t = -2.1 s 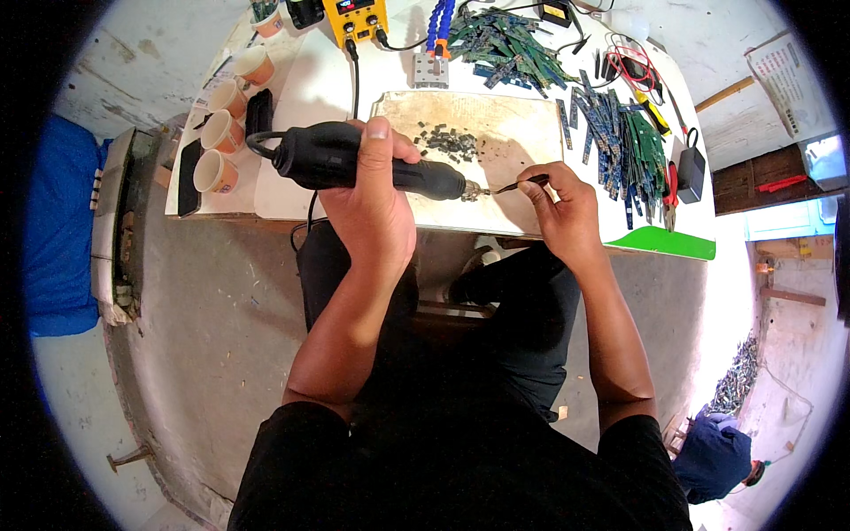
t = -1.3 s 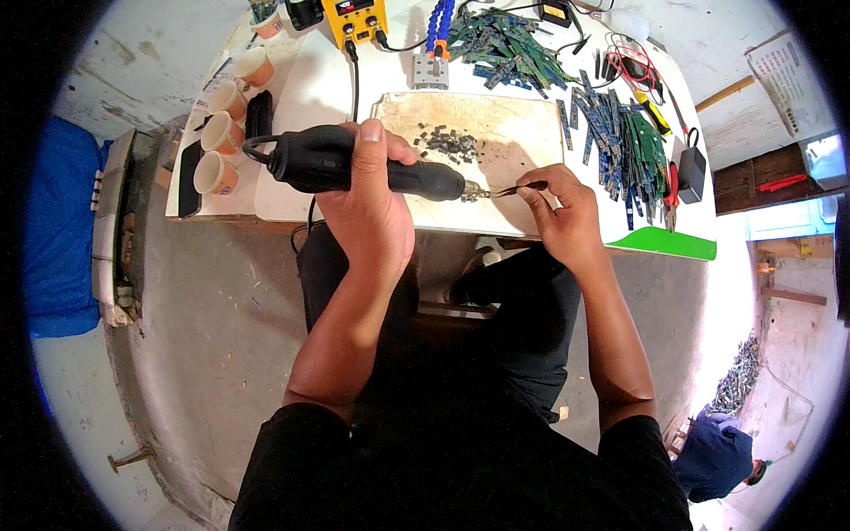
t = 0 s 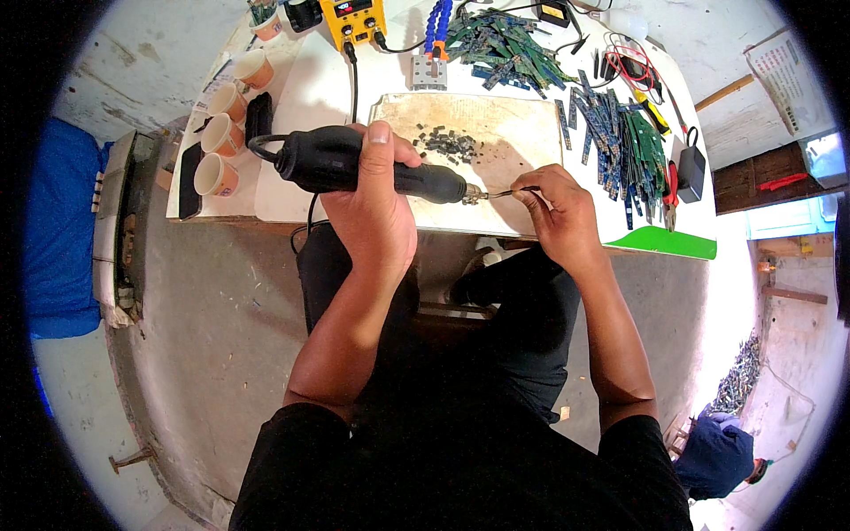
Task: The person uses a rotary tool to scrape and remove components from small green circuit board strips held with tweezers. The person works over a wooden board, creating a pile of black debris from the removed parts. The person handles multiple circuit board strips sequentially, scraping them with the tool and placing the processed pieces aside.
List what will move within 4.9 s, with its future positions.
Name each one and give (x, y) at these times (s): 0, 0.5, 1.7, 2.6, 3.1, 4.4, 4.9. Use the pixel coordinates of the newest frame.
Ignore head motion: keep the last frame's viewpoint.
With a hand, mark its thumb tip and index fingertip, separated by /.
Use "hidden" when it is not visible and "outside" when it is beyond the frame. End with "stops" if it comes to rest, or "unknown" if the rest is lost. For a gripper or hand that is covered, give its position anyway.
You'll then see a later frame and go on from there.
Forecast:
black hot air gun: (368, 167) (362, 166) (300, 167) (298, 167) (293, 167) (327, 171) (303, 172)
black tweezers: (515, 191) (531, 167) (485, 182) (478, 177) (489, 180) (621, 138) (621, 129)
dark circuit board strip: hidden (453, 194) (453, 194) (429, 195) (440, 195) hidden hidden
left hand: (380, 127)/(375, 137) (363, 126)/(369, 141) (276, 129)/(284, 141) (277, 129)/(263, 117) (270, 130)/(285, 143) (299, 131)/(311, 147) (268, 136)/(288, 150)
right hand: (525, 193)/(521, 187) (532, 171)/(535, 164) (484, 190)/(484, 181) (481, 189)/(479, 180) (494, 190)/(488, 181) (610, 143)/(617, 143) (614, 133)/(619, 136)

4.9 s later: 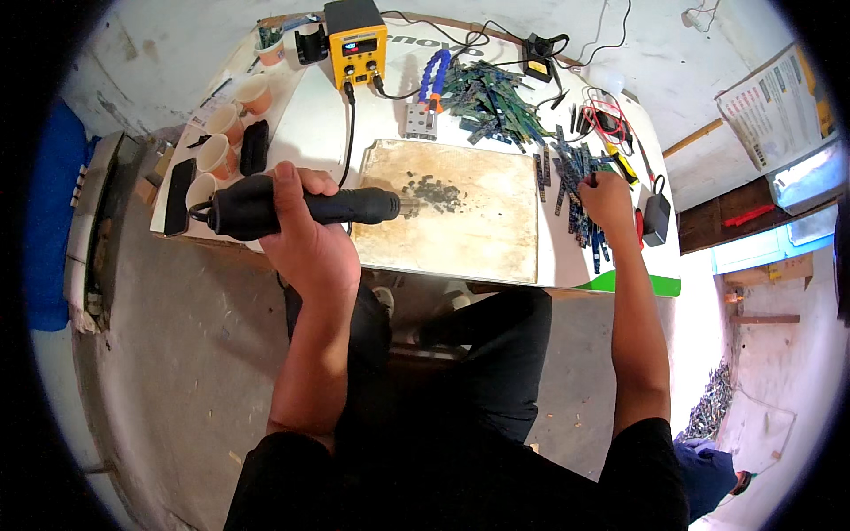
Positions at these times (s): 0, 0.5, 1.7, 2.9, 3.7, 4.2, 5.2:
black hot air gun: (308, 208) (303, 215) (323, 221) (340, 219) (335, 214) (334, 220) (341, 222)
black tweezers: (591, 181) (482, 228) (552, 229) (559, 225) stops
left hand: (279, 169)/(296, 185) (263, 180)/(286, 194) (303, 176)/(316, 200) (346, 175)/(345, 190) (350, 170)/(343, 181) (351, 176)/(342, 183) (351, 178)/(345, 185)
right hand: (584, 184)/(589, 186) (478, 238)/(486, 238) (586, 224)/(564, 218) (576, 219)/(562, 220) stops

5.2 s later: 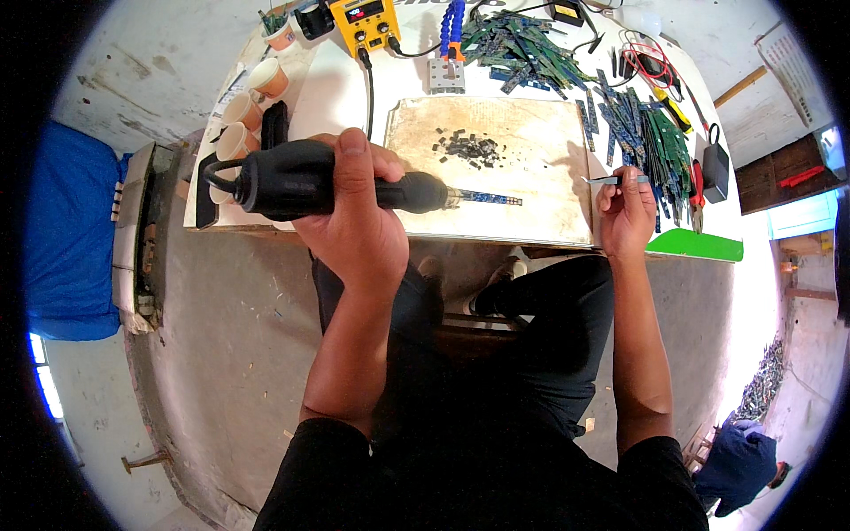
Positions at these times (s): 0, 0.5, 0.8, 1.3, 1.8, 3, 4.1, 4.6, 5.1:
black hot air gun: (345, 186) (361, 183) (362, 182) (362, 182) (347, 182) (345, 186) (343, 184) (347, 185) (365, 183)
left hand: (350, 135)/(346, 145) (371, 135)/(371, 147) (370, 133)/(376, 151) (369, 131)/(375, 149) (347, 132)/(345, 146) (347, 135)/(345, 155) (343, 132)/(344, 154) (349, 135)/(348, 153) (364, 132)/(372, 154)

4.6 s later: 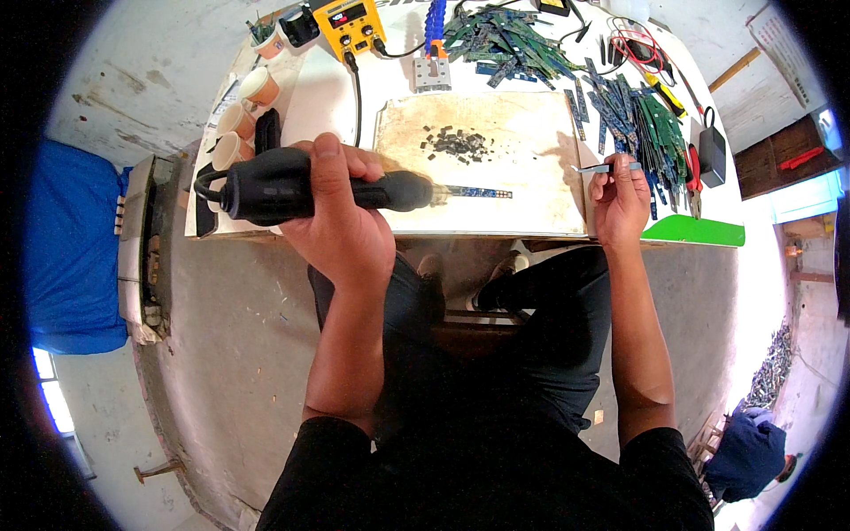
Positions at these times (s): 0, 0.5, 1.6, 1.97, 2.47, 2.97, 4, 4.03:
black tweezers: (606, 167) (606, 168) (607, 167) (607, 168) (603, 165) (505, 181) stops
left hand: (329, 139)/(329, 157) (343, 135)/(352, 155) (322, 140)/(322, 156) (345, 138)/(349, 155) (348, 138)/(351, 153) (328, 136)/(327, 149) stops
right hand: (623, 158)/(609, 163) (623, 158)/(610, 162) (623, 158)/(609, 161) (624, 159)/(609, 162) (618, 158)/(603, 158) (509, 186)/(507, 178) (503, 183)/(501, 175) (503, 183)/(501, 175)

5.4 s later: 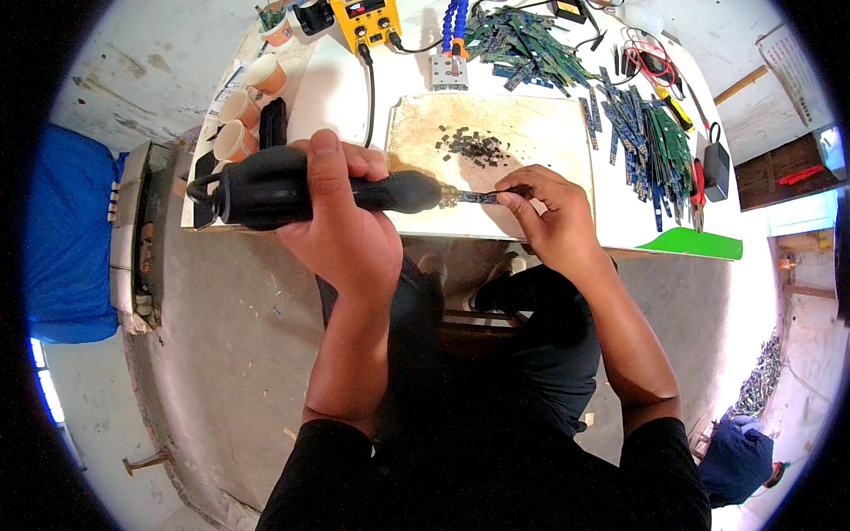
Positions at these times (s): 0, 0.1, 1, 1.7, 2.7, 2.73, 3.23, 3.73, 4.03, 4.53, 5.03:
black tweezers: (509, 191) (508, 191) (503, 197) (504, 203) (504, 206) (504, 206) (504, 205) (502, 201) (500, 202) (516, 173) (500, 185)
right hand: (506, 198)/(506, 190) (504, 199)/(504, 191) (500, 204)/(501, 197) (502, 205)/(500, 199) (502, 213)/(500, 203) (502, 213)/(499, 203) (502, 211)/(500, 203) (500, 207)/(502, 200) (500, 207)/(500, 200) (515, 180)/(517, 173) (499, 190)/(503, 182)

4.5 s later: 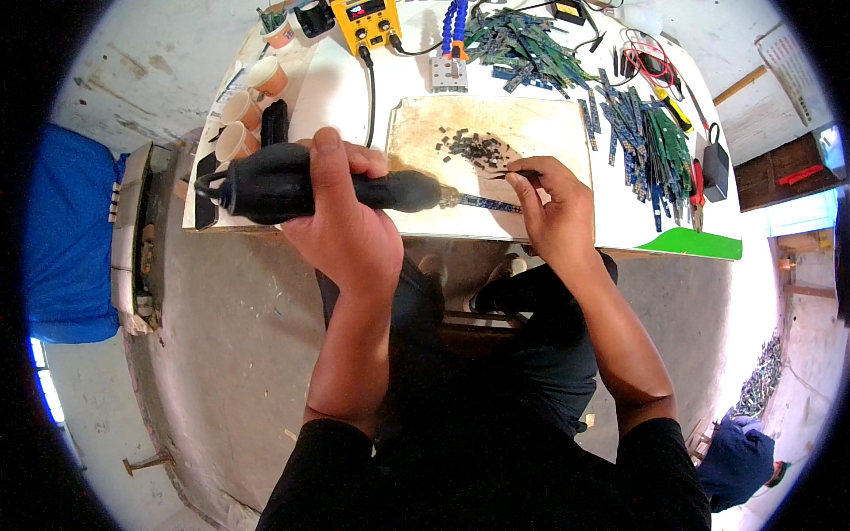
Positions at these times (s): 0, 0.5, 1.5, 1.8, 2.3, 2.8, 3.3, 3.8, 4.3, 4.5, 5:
black hot air gun: (332, 187) (339, 187) (340, 186) (341, 185) (360, 184) (358, 185) (357, 184) (357, 185) (353, 184) (354, 184) (344, 185)
black tweezers: (517, 174) (501, 186) (491, 180) (505, 168) (519, 190) (516, 191) (516, 191) (515, 191) (516, 189) (516, 188) (517, 177)
left hand: (331, 132)/(335, 155) (340, 132)/(341, 153) (338, 133)/(340, 151) (337, 133)/(340, 150) (362, 133)/(360, 150) (362, 134)/(357, 153) (357, 133)/(355, 147) (354, 134)/(355, 148) (351, 134)/(352, 151) (354, 134)/(352, 151) (336, 131)/(351, 158)
right hand: (516, 181)/(518, 174) (499, 191)/(503, 183) (493, 192)/(491, 185) (504, 173)/(506, 165) (517, 197)/(521, 191) (515, 197)/(518, 192) (513, 195)/(517, 191) (515, 196)/(516, 189) (515, 195)/(516, 189) (514, 192)/(516, 188) (517, 182)/(519, 175)

